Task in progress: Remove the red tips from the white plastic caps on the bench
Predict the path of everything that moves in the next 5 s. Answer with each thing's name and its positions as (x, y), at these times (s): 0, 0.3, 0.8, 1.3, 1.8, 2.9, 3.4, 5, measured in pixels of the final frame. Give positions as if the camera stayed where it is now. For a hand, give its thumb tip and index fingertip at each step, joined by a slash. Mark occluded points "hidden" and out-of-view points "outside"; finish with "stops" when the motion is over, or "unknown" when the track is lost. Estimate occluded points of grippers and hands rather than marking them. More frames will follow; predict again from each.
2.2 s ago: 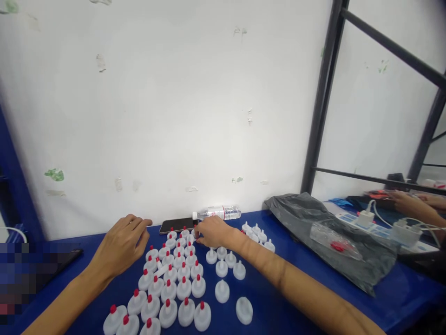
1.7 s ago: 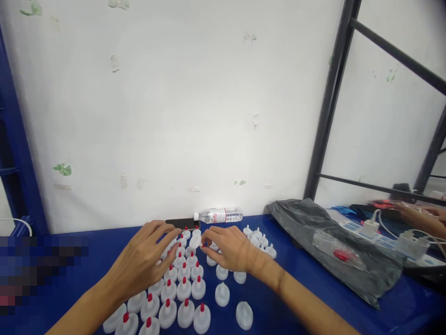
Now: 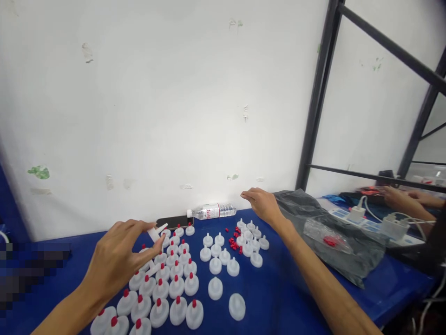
white plastic cap: (156, 233) (166, 240) (169, 242) (170, 244) (172, 244) (194, 226) (219, 232) (219, 232)
white plastic cap: (194, 315) (194, 315) (194, 315) (194, 315) (194, 315) (194, 315) (194, 315) (182, 262)
left hand: (160, 238)/(155, 232) (162, 243)/(170, 235) (170, 246)/(171, 233) (172, 249)/(172, 235) (174, 250)/(175, 235) (173, 253)/(187, 242) (165, 246)/(175, 239) unknown
right hand: (244, 198)/(239, 199) (234, 223)/(231, 221) (228, 231)/(235, 234) (222, 220)/(230, 234) (220, 223)/(229, 240) (204, 229)/(206, 230) (219, 226)/(222, 228) (188, 260)/(205, 268)

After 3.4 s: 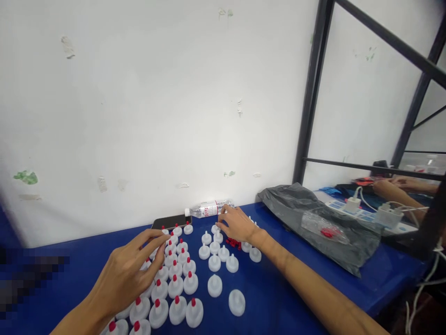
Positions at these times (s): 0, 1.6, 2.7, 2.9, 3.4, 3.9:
white plastic cap: (194, 313) (177, 261) (165, 269) (165, 269) (171, 270) (178, 265)
right hand: (216, 223)/(219, 225) (183, 259)/(201, 266) (229, 219)/(227, 222) (234, 221)/(229, 220) (228, 220)/(232, 221) (183, 266)/(191, 259)

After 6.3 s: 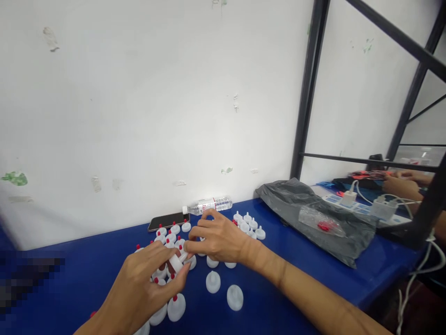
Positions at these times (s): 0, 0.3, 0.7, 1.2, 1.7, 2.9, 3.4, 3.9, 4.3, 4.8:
white plastic cap: (177, 262) (180, 261) (170, 263) (163, 259) (164, 258) (208, 204) (223, 220) stops
white plastic cap: (176, 307) (176, 307) (176, 307) (176, 307) (176, 307) (176, 307) (177, 309) (183, 282) (184, 266) (185, 256)
left hand: (182, 258)/(182, 260) (181, 255)/(184, 249) (171, 253)/(169, 263) (166, 253)/(168, 252) (167, 255)/(168, 249) (172, 262)/(176, 250) (182, 282)/(172, 301) (181, 265)/(173, 279) (175, 261)/(176, 258) (181, 265)/(183, 244)
right hand: (194, 237)/(187, 247) (200, 235)/(193, 245) (204, 223)/(200, 230) (230, 213)/(223, 214) (231, 228)/(230, 226) (214, 206)/(216, 208) (223, 215)/(227, 216) (192, 245)/(195, 236) (172, 287)/(176, 259) (183, 260)/(176, 252)

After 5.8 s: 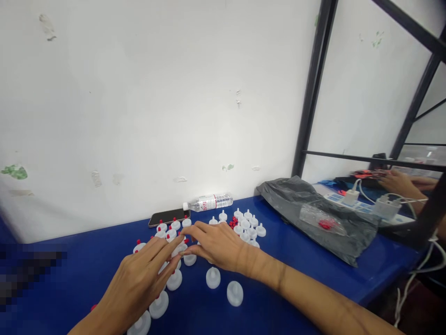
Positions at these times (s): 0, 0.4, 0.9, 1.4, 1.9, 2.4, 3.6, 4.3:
white plastic cap: (178, 248) (178, 249) (180, 258) (159, 254) (187, 265) (199, 285) stops
white plastic cap: (190, 259) (190, 259) (190, 259) (190, 259) (190, 259) (190, 259) (179, 249) (171, 267)
left hand: (175, 253)/(187, 245) (174, 252)/(182, 235) (180, 258)/(185, 247) (169, 254)/(170, 255) (187, 266)/(198, 260) (188, 286)/(199, 275) (180, 255)/(186, 240) (174, 257)/(172, 256)
right hand: (183, 252)/(184, 234) (188, 244)/(189, 240) (189, 254)/(192, 252) (229, 189)/(226, 196) (230, 222)/(229, 220) (226, 218)/(227, 219) (184, 253)/(183, 247) (222, 208)/(215, 214)

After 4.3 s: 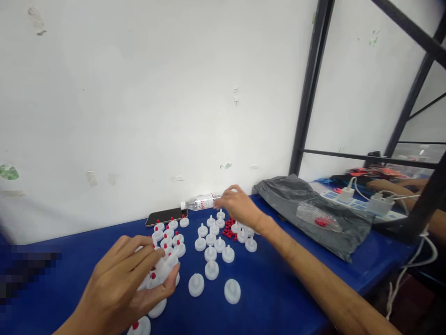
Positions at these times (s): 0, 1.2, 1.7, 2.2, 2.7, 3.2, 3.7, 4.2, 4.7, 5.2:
white plastic cap: (166, 267) (176, 252) (196, 240) (226, 269) stops
white plastic cap: (170, 279) (170, 279) (170, 279) (172, 278) (181, 261) (180, 256) (180, 253) (167, 248) (172, 257) (176, 265)
left hand: (169, 257)/(167, 256) (179, 262)/(180, 241) (177, 260)/(179, 245) (169, 267)/(162, 281) (172, 259)/(180, 262) (183, 263)/(183, 241) (179, 264)/(181, 236) (166, 251)/(178, 240) (180, 260)/(179, 245) (183, 265)/(180, 260)
right hand: (218, 207)/(212, 213) (182, 259)/(192, 257) (198, 240)/(213, 245) (226, 267)/(241, 272) (190, 251)/(197, 243) (182, 266)/(177, 247) (180, 259)/(178, 243) (181, 259)/(183, 246) (181, 256)/(188, 253) (191, 250)/(188, 251)

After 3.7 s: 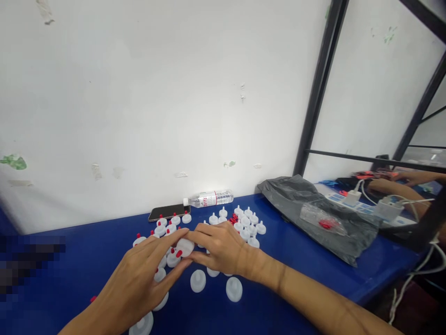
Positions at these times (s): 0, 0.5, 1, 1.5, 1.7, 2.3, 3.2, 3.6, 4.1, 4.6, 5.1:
white plastic cap: (184, 248) (172, 243) (176, 251) (180, 259) (180, 260) (160, 250) (177, 255) (177, 247) (196, 251) (198, 262) (198, 262)
left hand: (183, 259)/(185, 231) (171, 245)/(183, 235) (184, 255)/(182, 240) (187, 260)/(184, 255) (186, 258)/(185, 254) (164, 250)/(166, 246) (179, 256)/(187, 247) (182, 255)/(183, 232) (172, 244)/(172, 249) (176, 247)/(180, 249) (188, 258)/(186, 231)
right hand: (184, 254)/(182, 238) (184, 254)/(186, 242) (184, 251)/(192, 249) (194, 246)/(191, 246) (199, 240)/(191, 245) (232, 189)/(230, 192) (229, 211)/(231, 212) (188, 249)/(196, 241) (192, 246)/(208, 247) (189, 253)/(191, 239) (186, 258)/(186, 235)

